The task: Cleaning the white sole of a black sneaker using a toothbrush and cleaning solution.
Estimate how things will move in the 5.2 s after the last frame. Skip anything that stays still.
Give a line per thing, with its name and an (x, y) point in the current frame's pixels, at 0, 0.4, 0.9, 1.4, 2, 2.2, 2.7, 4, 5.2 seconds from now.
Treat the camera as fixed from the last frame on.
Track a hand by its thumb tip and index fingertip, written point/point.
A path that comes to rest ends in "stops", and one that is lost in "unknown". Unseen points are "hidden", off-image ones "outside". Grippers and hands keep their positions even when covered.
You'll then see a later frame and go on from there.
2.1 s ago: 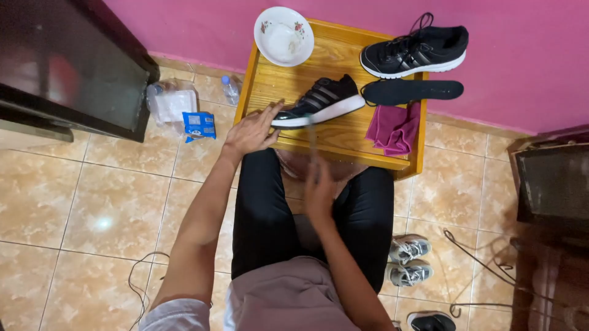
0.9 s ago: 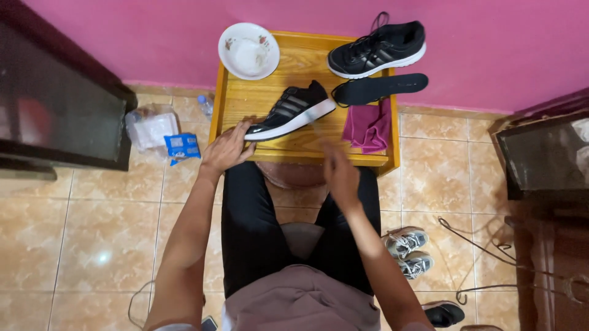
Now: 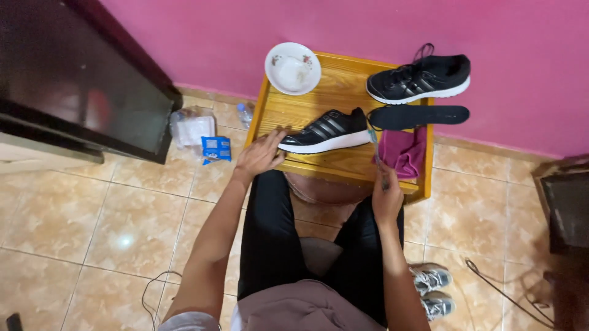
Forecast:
toothbrush: (378, 156) (376, 156) (375, 159) (367, 160) (319, 165) (338, 166) (327, 170) (293, 170) (360, 168)
right hand: (379, 172)/(380, 164) (374, 166)/(374, 158) (373, 173)/(372, 168) (367, 168)/(364, 165) (323, 185)/(321, 181) (339, 183)/(339, 179) (328, 189)/(326, 187) (297, 188)/(295, 182) (358, 181)/(358, 172)

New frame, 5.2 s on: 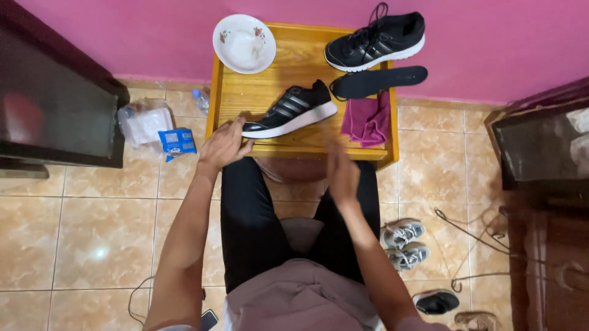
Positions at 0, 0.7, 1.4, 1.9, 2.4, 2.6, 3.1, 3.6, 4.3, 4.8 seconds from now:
black sneaker with white sole: (292, 111) (290, 111) (292, 108) (272, 99) (323, 79) (300, 103) (269, 125) (275, 115) (262, 118) (251, 118)
toothbrush: (331, 140) (344, 129) (336, 142) (342, 153) (340, 157) (338, 155) (326, 157) (266, 39) (249, 59) (277, 88)
left hand: (254, 140)/(244, 116) (252, 140)/(243, 117) (258, 142)/(250, 108) (316, 107)/(304, 71) (326, 101)/(311, 37) (290, 129)/(265, 82) (244, 161)/(227, 116) (244, 151)/(233, 104) (237, 157)/(225, 110) (232, 157)/(215, 111)
right hand: (331, 153)/(330, 144) (344, 139)/(341, 133) (339, 160)/(337, 155) (341, 169)/(343, 160) (339, 174)/(341, 165) (337, 171)/(338, 162) (329, 178)/(330, 167) (283, 49)/(281, 40) (257, 64)/(260, 62) (292, 116)/(291, 97)

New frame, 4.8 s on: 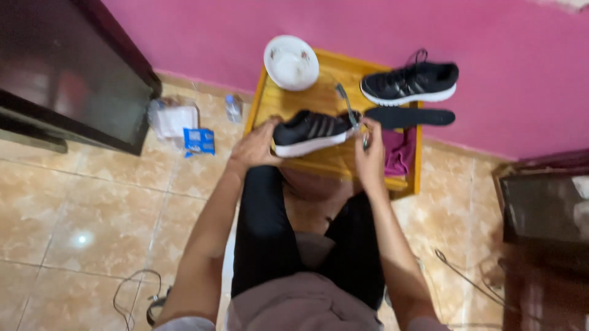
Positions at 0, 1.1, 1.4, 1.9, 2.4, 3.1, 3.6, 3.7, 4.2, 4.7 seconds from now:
toothbrush: (352, 112) (302, 169) (289, 170) (311, 167) (303, 167) (289, 171) (331, 162) (318, 167) (368, 145) (364, 151)
right hand: (359, 139)/(363, 122) (308, 186)/(305, 173) (297, 189)/(294, 178) (315, 188)/(315, 174) (308, 188)/(310, 171) (297, 191)/(293, 176) (333, 183)/(334, 169) (325, 186)/(322, 173) (366, 164)/(366, 155) (364, 172)/(363, 164)

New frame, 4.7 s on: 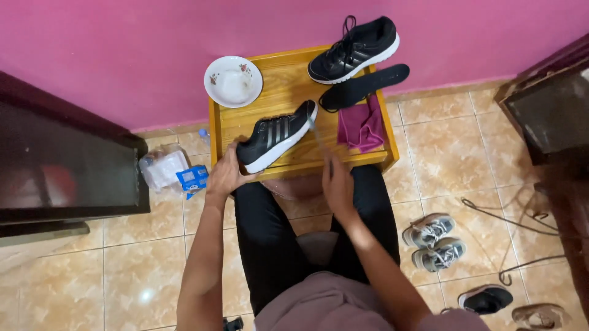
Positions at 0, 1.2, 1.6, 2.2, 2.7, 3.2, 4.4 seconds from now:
toothbrush: (319, 142) (309, 150) (279, 173) (271, 187) (296, 162) (293, 175) (270, 188)
right hand: (327, 163)/(324, 154) (313, 165)/(312, 159) (290, 193)/(283, 181) (282, 206)/(280, 197) (302, 183)/(301, 172) (298, 189)/(294, 176) (284, 201)/(278, 191)

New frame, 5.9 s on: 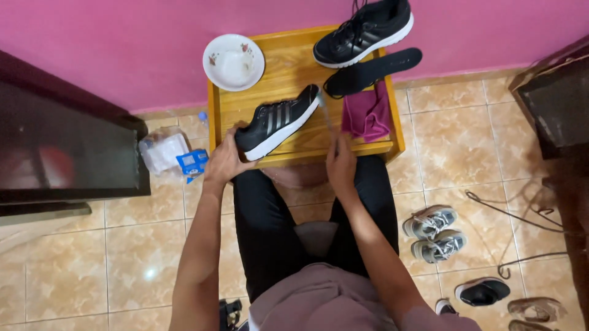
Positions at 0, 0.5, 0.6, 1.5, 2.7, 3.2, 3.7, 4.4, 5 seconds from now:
toothbrush: (328, 120) (314, 133) (311, 139) (285, 151) (290, 152) (295, 165) (288, 168) (275, 164) (277, 165)
right hand: (332, 141)/(329, 134) (321, 153)/(319, 146) (319, 160)/(316, 152) (299, 171)/(293, 163) (298, 176)/(294, 164) (295, 179)/(293, 167) (316, 182)/(306, 170) (287, 185)/(282, 169) (287, 188)/(280, 175)

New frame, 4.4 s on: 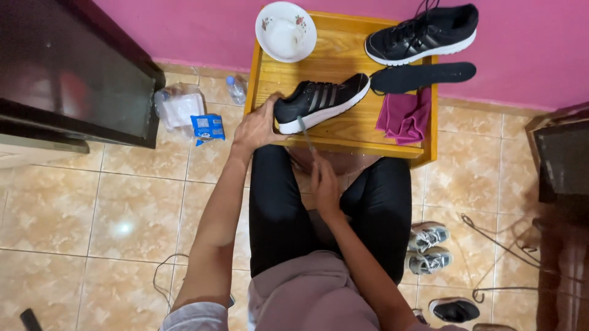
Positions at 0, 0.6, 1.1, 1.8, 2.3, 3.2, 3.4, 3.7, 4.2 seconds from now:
toothbrush: (308, 142) (309, 144) (306, 146) (335, 137) (357, 124) (349, 127) (339, 137) (308, 146) (329, 136)
right hand: (315, 165)/(314, 148) (313, 168)/(311, 153) (316, 167)/(315, 153) (343, 157)/(342, 145) (362, 145)/(362, 134) (349, 149)/(348, 135) (338, 158)/(337, 143) (319, 169)/(317, 156) (327, 162)/(327, 148)

